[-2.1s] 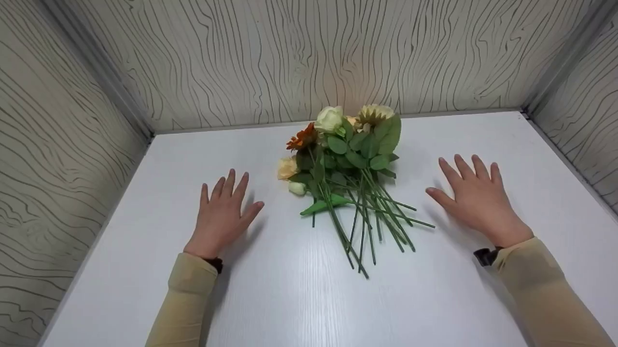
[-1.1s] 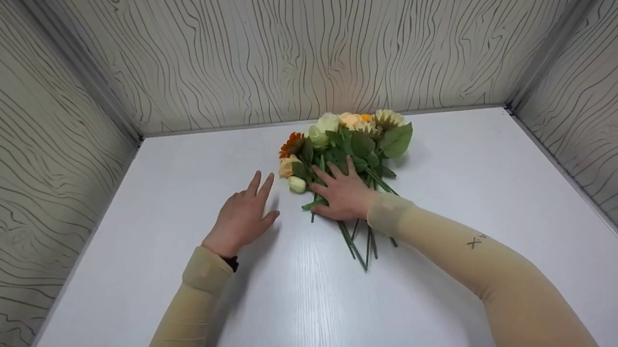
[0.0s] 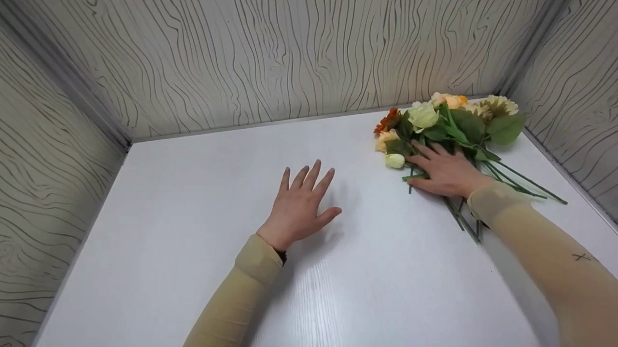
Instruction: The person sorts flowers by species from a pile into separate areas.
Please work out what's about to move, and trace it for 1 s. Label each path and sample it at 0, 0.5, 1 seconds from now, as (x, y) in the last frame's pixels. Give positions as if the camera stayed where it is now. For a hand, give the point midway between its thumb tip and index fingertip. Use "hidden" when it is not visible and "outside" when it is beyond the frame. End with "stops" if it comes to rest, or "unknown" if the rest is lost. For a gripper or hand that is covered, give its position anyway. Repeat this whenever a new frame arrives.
right hand: (413, 177) (439, 166) (526, 173)

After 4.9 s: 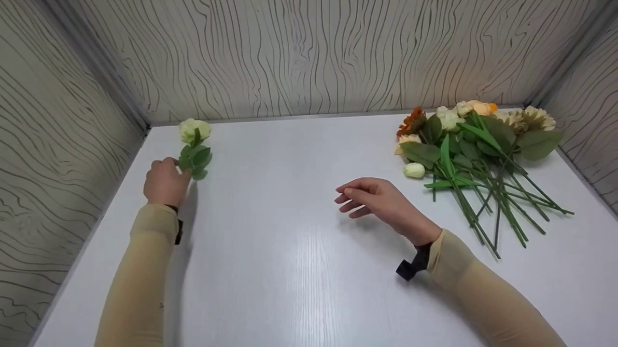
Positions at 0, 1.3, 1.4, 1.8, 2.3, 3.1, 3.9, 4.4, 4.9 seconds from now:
pink tulip: hidden hidden hidden (503, 146) (380, 142) (324, 156) (327, 158) (253, 166) (239, 177)
left hand: (194, 177) (346, 199) (344, 199) (344, 198) (348, 180) (337, 172) (339, 174) (266, 171) (247, 181)
right hand: (348, 200) (529, 184) (533, 187) (539, 189) (411, 184) (345, 228) (342, 230) (354, 206) (355, 207)

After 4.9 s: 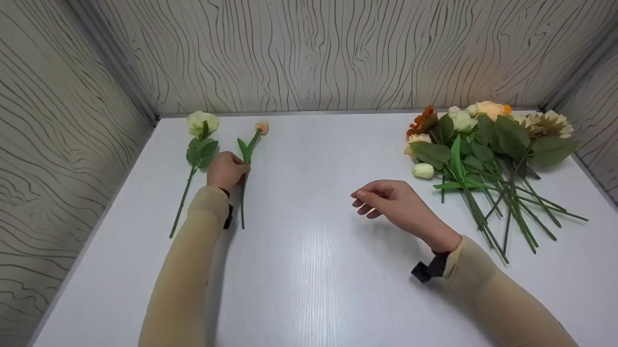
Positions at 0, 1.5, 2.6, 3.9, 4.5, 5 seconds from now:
orange sunflower: (440, 154) (440, 154) (448, 159) (399, 130) (402, 151) (377, 153)
left hand: (254, 176) (376, 202) (377, 210) (390, 220) (390, 223) (375, 209)
right hand: (362, 205) (478, 195) (483, 204) (396, 168) (404, 161) (397, 160)

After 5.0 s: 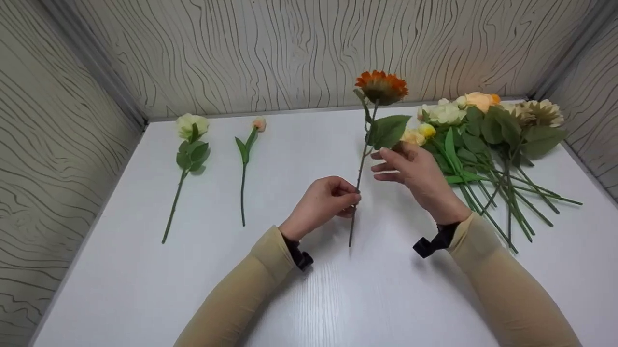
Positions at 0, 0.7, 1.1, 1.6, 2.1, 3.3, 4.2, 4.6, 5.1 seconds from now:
orange sunflower: (366, 149) (332, 154) stops
cream sunflower: hidden hidden hidden hidden (527, 160) (510, 120) (374, 155) (372, 156) (318, 142)
left hand: (367, 206) (340, 191) (339, 188) (366, 196) (402, 232) (386, 211) (377, 208) (374, 208) (331, 179)
right hand: (387, 155) (393, 153) (387, 161) (454, 149) (529, 164) (510, 120) (383, 158) (379, 161) (387, 153)

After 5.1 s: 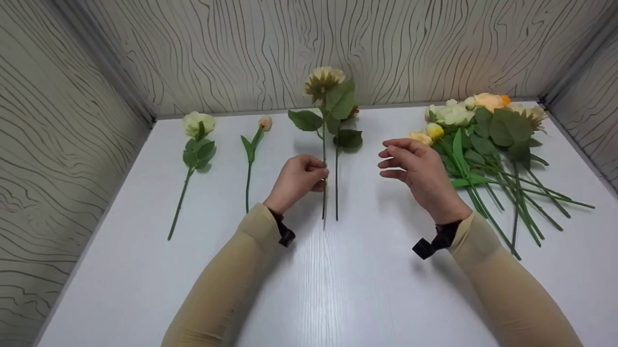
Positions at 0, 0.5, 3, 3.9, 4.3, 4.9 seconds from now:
cream sunflower: (517, 171) (517, 171) (519, 171) (411, 142) (390, 142) (386, 145)
left hand: (336, 179) (333, 186) (454, 256) (399, 205) (391, 205) (388, 207)
right hand: (393, 154) (393, 156) (525, 184) (420, 150) (397, 152) (390, 155)

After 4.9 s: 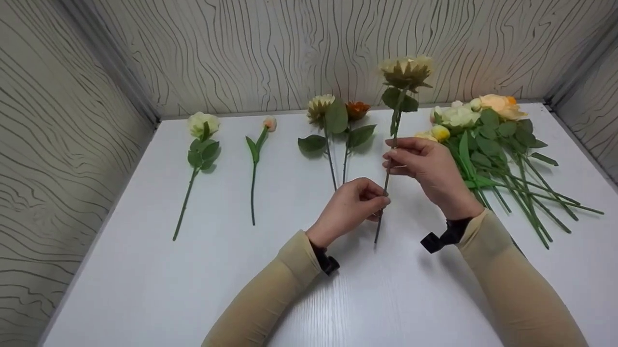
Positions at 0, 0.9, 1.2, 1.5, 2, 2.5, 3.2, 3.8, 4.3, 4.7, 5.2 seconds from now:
cream sunflower: (393, 147) (380, 140) (348, 136) (346, 144) stops
yellow tulip: (472, 177) (472, 177) (472, 177) (472, 177) (472, 177) (472, 177) (472, 177) (472, 177) (472, 178) (466, 153) (405, 115)
left hand: (395, 208) (381, 196) (355, 184) (351, 186) (350, 187) (372, 187) (443, 243) (455, 256) (449, 252) (429, 227) (396, 189)
right hand: (397, 156) (397, 153) (396, 154) (395, 156) (394, 157) (401, 161) (522, 158) (499, 192) (491, 209) (469, 176) (404, 147)

